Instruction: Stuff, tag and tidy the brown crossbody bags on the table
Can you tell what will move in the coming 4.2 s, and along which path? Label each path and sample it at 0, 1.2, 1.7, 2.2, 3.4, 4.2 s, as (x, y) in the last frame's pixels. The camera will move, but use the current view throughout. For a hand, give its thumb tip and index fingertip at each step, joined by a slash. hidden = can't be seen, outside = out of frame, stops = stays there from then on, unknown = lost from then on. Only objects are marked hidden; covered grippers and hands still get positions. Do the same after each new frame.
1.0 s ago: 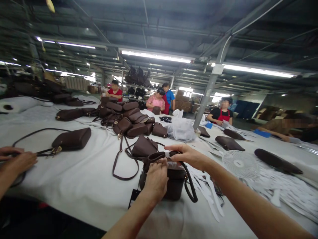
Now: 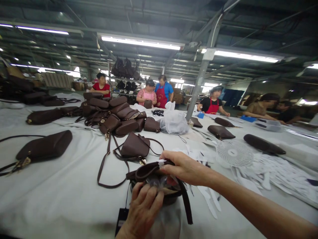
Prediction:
brown crossbody bag: (160, 187) (152, 186) (153, 181) (159, 185) (168, 186) (170, 184)
left hand: (157, 197)/(163, 190) (161, 183)/(168, 176) (164, 191)/(166, 198) (150, 193)/(151, 186) (178, 175)/(177, 172) (179, 174)/(180, 176)
right hand: (162, 169)/(162, 170) (161, 176)/(154, 177) unknown

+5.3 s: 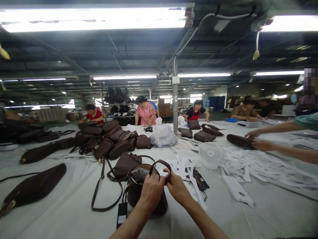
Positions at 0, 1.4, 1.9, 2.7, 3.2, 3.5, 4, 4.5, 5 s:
brown crossbody bag: (145, 191) (144, 201) (147, 206) (157, 206) (160, 200) (170, 213) (165, 207) (162, 207) (160, 207)
left hand: (161, 183)/(163, 182) (153, 190)/(151, 188) unknown
right hand: (168, 182)/(162, 171) (154, 201)/(148, 192) (159, 206)/(158, 201) (166, 195)/(166, 195) (172, 192)/(172, 192) (185, 191)/(184, 189) (175, 186)/(169, 174) (153, 187)/(143, 185) (150, 192)/(143, 189)

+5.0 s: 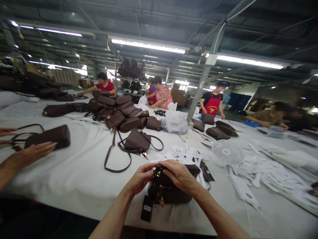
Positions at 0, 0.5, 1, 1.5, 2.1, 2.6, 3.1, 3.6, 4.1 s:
brown crossbody bag: (173, 185) (174, 184) (172, 184) (173, 183) (170, 182) (163, 180) stops
left hand: (155, 172)/(158, 165) (161, 170)/(162, 168) (161, 171)/(160, 169) (160, 167)/(159, 168) (160, 167)/(161, 167) (155, 173)/(157, 172) (156, 171)/(159, 173) (158, 172)/(159, 173) (158, 179)/(160, 180)
right hand: (164, 170)/(157, 165) (166, 171)/(161, 164) (167, 173)/(166, 172) (164, 171)/(161, 170) (168, 167)/(166, 173) (168, 167)/(168, 174) (167, 167)/(167, 174) (166, 167)/(166, 175) (169, 168)/(170, 177)

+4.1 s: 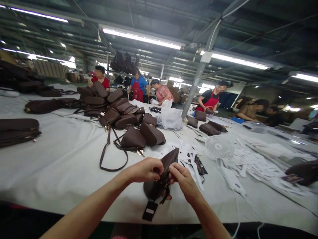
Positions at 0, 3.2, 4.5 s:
brown crossbody bag: (152, 135) (158, 144) (146, 162)
left hand: (157, 177)/(160, 177) (126, 164)/(127, 158) (132, 169)/(130, 162)
right hand: (169, 165)/(169, 174) (168, 150)/(168, 143) (202, 170)/(200, 164)

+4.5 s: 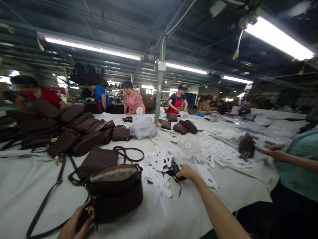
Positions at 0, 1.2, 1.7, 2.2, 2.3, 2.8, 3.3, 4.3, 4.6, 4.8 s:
brown crossbody bag: (115, 194) (113, 200) (113, 200) (113, 200) (115, 200) (113, 206) (115, 206) (117, 205) (113, 207) (108, 211)
black hang tag: (174, 171) outside hidden hidden hidden (94, 221) hidden hidden hidden hidden
left hand: (91, 216)/(91, 204) (165, 226)/(174, 235) outside/(163, 231) (85, 231)/(93, 206) (76, 208)/(87, 198) (86, 185)/(84, 191) (83, 192)/(80, 196) (87, 195)/(87, 201) (64, 206)/(66, 212) (49, 206)/(54, 211)
right hand: (179, 178)/(176, 172) outside unknown

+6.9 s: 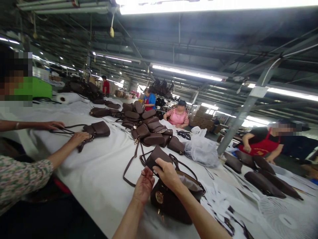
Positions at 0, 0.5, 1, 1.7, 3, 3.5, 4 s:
brown crossbody bag: (175, 199) (179, 195) (174, 191) (196, 200) (184, 191) (183, 190) (180, 191)
black hang tag: hidden hidden (141, 197) (157, 198) (153, 191) (153, 194) (150, 192)
left hand: (147, 169)/(148, 169) (152, 175)/(153, 171) (140, 181)/(140, 178) (184, 174)/(184, 171) (162, 168)/(164, 169) (167, 166)/(165, 166) (162, 169)/(159, 166)
right hand: (154, 167)/(154, 169) (154, 175)/(151, 172) (182, 190)/(177, 170) (188, 180)/(190, 158) (196, 163)/(193, 161) (193, 155)/(191, 154) (185, 169)/(183, 168)

